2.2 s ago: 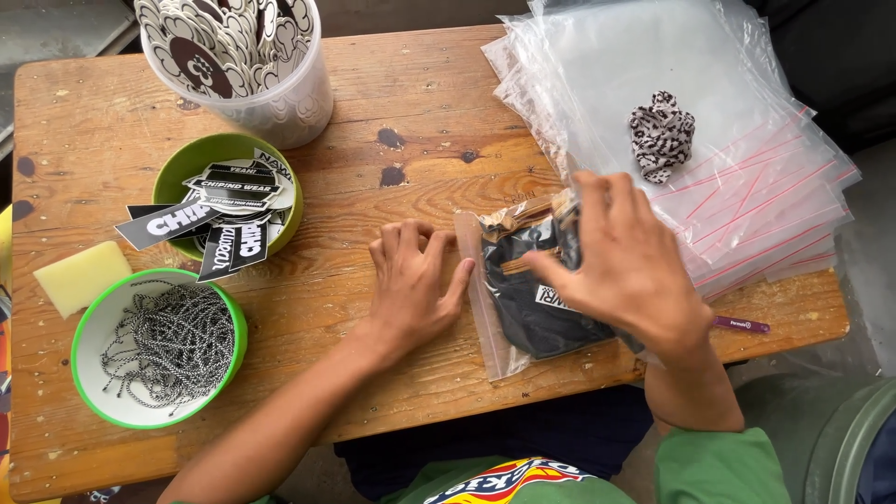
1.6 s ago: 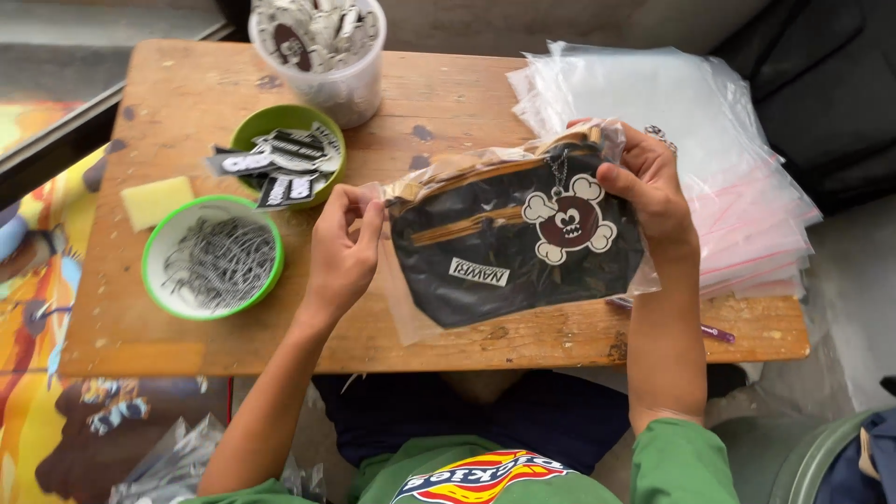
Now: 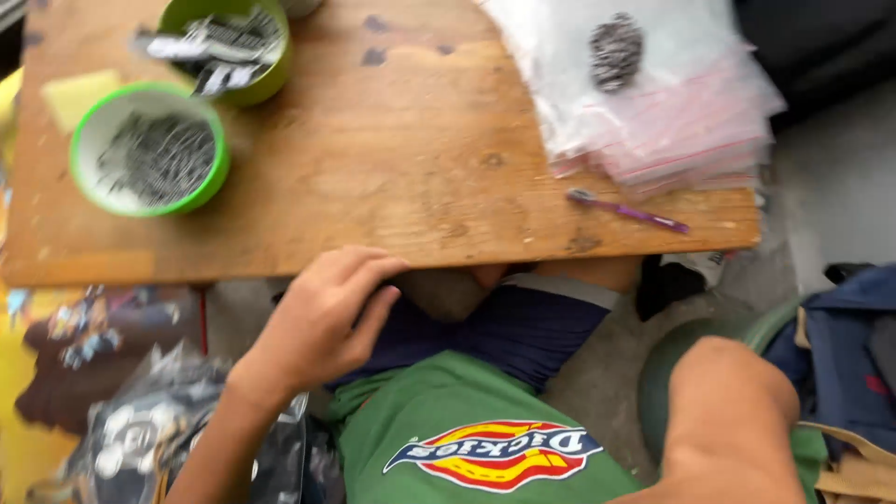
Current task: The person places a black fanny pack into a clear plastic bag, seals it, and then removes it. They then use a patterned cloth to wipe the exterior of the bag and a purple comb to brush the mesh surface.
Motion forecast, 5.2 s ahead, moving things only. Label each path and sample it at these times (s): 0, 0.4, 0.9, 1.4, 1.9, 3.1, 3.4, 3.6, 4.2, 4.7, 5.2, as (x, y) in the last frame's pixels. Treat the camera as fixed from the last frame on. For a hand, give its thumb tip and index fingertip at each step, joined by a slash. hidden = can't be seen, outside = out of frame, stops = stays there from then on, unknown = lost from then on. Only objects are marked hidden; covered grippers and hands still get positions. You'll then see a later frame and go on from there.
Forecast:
black fanny pack with tan strap: hidden outside outside outside outside (408, 59) (426, 46) (431, 32) (419, 36) (422, 50) (415, 46)
left hand: (394, 287)/(405, 261) (626, 275)/(629, 275) (852, 343)/(841, 356) outside outside (352, 89)/(322, 89) (376, 93)/(338, 71) (415, 92)/(429, 66) (423, 135)/(418, 151) (429, 136)/(431, 140) (465, 153)/(469, 94)

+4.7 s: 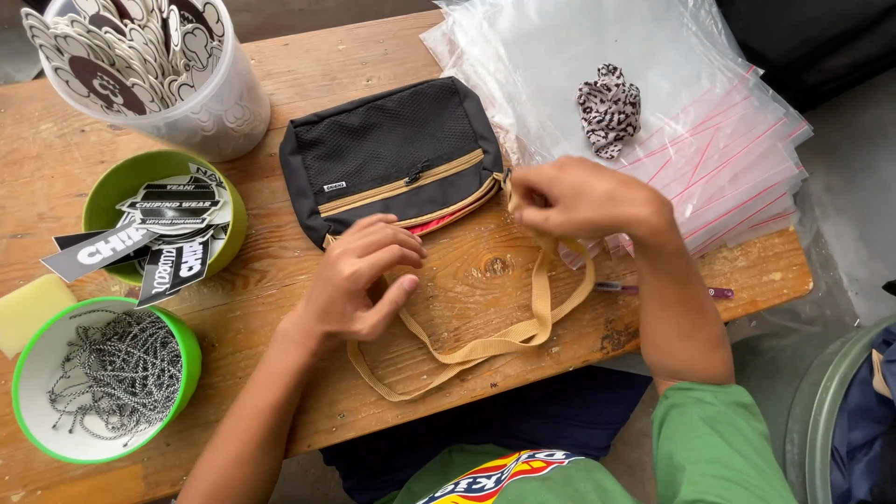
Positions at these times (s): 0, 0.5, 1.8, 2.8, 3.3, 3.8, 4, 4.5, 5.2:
black fanny pack with tan strap: (395, 161) (383, 165) (385, 162) (430, 152) (435, 154) (446, 163) (443, 167) (425, 185) (422, 177)
left hand: (417, 284)/(421, 276) (462, 298)/(457, 222) (399, 248)/(419, 260) (418, 273)/(397, 259) (413, 264)/(404, 292) (386, 253)/(386, 291) (310, 260)/(340, 265) (322, 261)/(308, 293) (236, 284)/(285, 267)
right hand: (532, 217)/(535, 217) (486, 199)/(448, 180) (524, 156)/(512, 172) (581, 111)/(609, 94) (598, 86)/(613, 88) (588, 107)/(626, 87) (565, 103)/(611, 103) (601, 44)/(605, 89) (631, 47)/(642, 85)

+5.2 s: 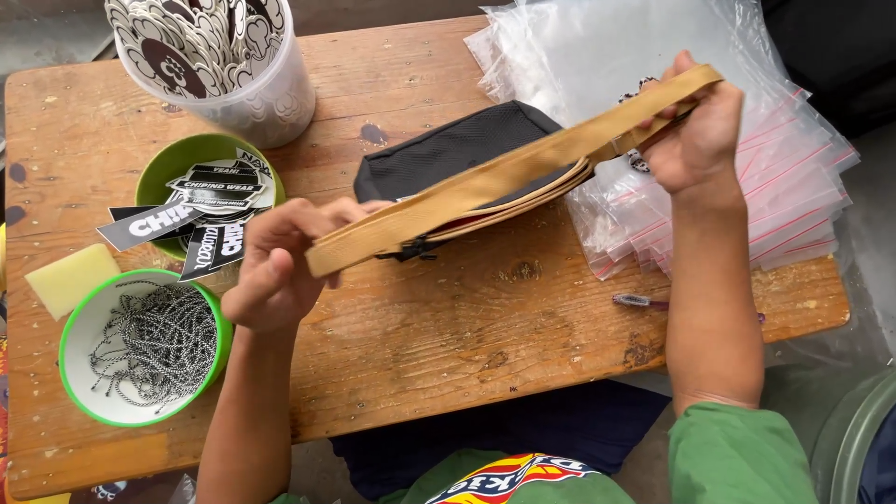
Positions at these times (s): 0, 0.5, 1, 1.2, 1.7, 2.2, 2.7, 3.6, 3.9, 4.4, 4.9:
black fanny pack with tan strap: (470, 176) (512, 176) (499, 177) (491, 176) (488, 176) (499, 169) (444, 175) (446, 182) (444, 183) (439, 181) (433, 176)
left hand: (291, 264)/(335, 252) (417, 277)/(450, 247) (360, 263)/(348, 264) (337, 235)/(341, 245) (299, 213)/(288, 233) (348, 200)/(331, 235) (306, 200)/(302, 238) (429, 230)/(417, 262) (429, 227)/(418, 261) (427, 223)/(419, 256) (437, 236)/(439, 255)
right hand: (681, 63)/(691, 102) (757, 52)/(751, 96) (731, 60)/(740, 98) (713, 54)/(711, 98) (725, 101)/(747, 105) (766, 54)/(744, 79) (516, 218)/(524, 190) (643, 121)/(616, 138) (628, 140)/(613, 137) (505, 215)/(524, 171) (495, 222)/(501, 208)

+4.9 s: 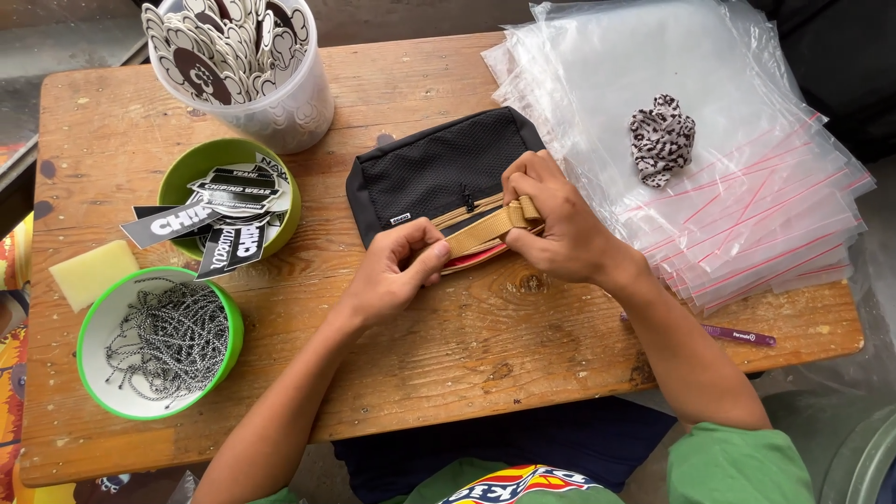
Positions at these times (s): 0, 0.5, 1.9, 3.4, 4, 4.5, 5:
black fanny pack with tan strap: (445, 185) (449, 188) (451, 182) (466, 221) (478, 262) (492, 264) (487, 265)
leopard-patterned cloth: (661, 140) (661, 140) (661, 140) (661, 140) (661, 140) (660, 136) (512, 181)
left hand: (448, 244)/(449, 262) (447, 255)/(442, 242) (445, 237)/(441, 241) (374, 235)/(370, 235) (397, 262)/(395, 226) (470, 263)/(457, 204) (458, 265)/(462, 228)
right hand: (506, 231)/(511, 218) (517, 235)/(500, 235) (484, 222)/(491, 232) (486, 308)/(500, 279) (495, 250)/(511, 215) (644, 138)/(675, 93) (532, 198)/(510, 159)

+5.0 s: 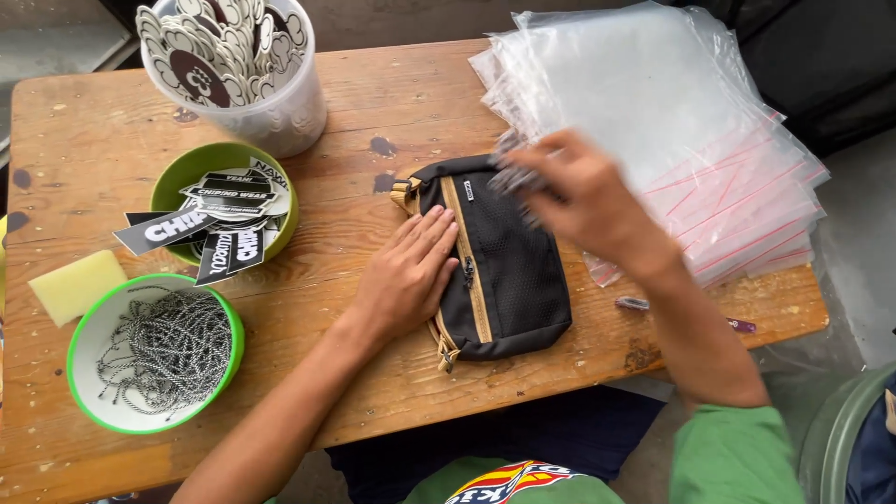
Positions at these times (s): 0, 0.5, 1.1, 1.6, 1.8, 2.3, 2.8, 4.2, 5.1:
leopard-patterned cloth: (517, 175) (442, 177) (469, 164) (480, 162) (434, 205) (470, 142) (457, 228) (520, 171) (554, 267)
left hand: (459, 262)/(462, 225) (456, 269)/(459, 231) (453, 264)/(456, 228) (452, 262)/(452, 230) (449, 265)/(431, 240) (448, 265)/(433, 235) (448, 263)/(442, 230) (452, 264)/(455, 228) (452, 262)/(456, 226)
right hand: (529, 194)/(508, 157) (465, 199)/(437, 178) (485, 177)/(464, 167) (491, 177)/(471, 163) (449, 212)/(424, 201) (476, 167)/(458, 151) (476, 227)/(450, 214) (533, 188)/(508, 168) (566, 287)/(541, 265)

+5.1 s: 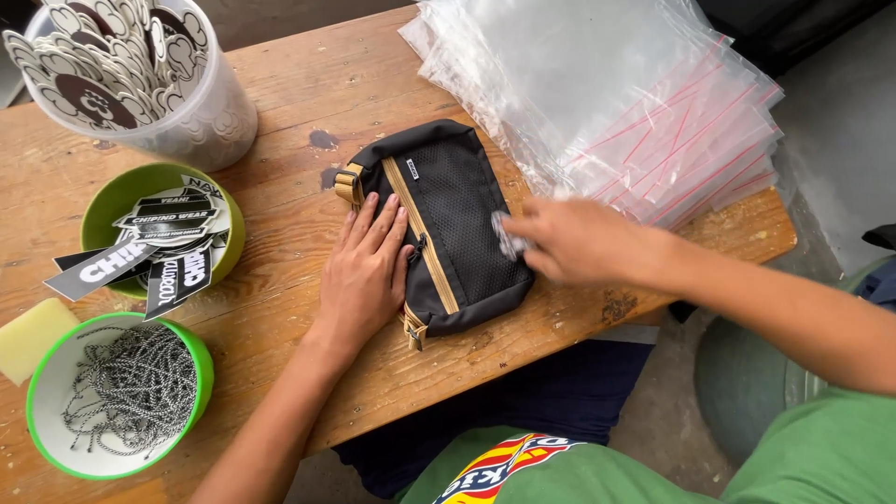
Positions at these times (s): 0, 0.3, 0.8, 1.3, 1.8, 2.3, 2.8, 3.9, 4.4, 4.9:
leopard-patterned cloth: (510, 235) (536, 260) (471, 252) (420, 267) (425, 290) (417, 221) (442, 169) (439, 279) (512, 281) (542, 204)
left hand: (410, 247)/(407, 209) (415, 249)/(414, 211) (414, 246)/(411, 209) (411, 249)/(410, 211) (408, 251)/(410, 211) (405, 253)/(387, 193) (408, 252)/(410, 209) (408, 257)/(411, 213) (406, 259)/(411, 212) (350, 244)/(375, 205)
right hand: (528, 253)/(501, 235) (555, 275)/(516, 253) (493, 279)/(459, 249) (442, 288)/(414, 261) (450, 308)/(422, 284) (432, 234)/(410, 209) (466, 192)/(441, 168) (465, 308)/(434, 284) (543, 320)/(490, 272) (533, 220)/(527, 189)

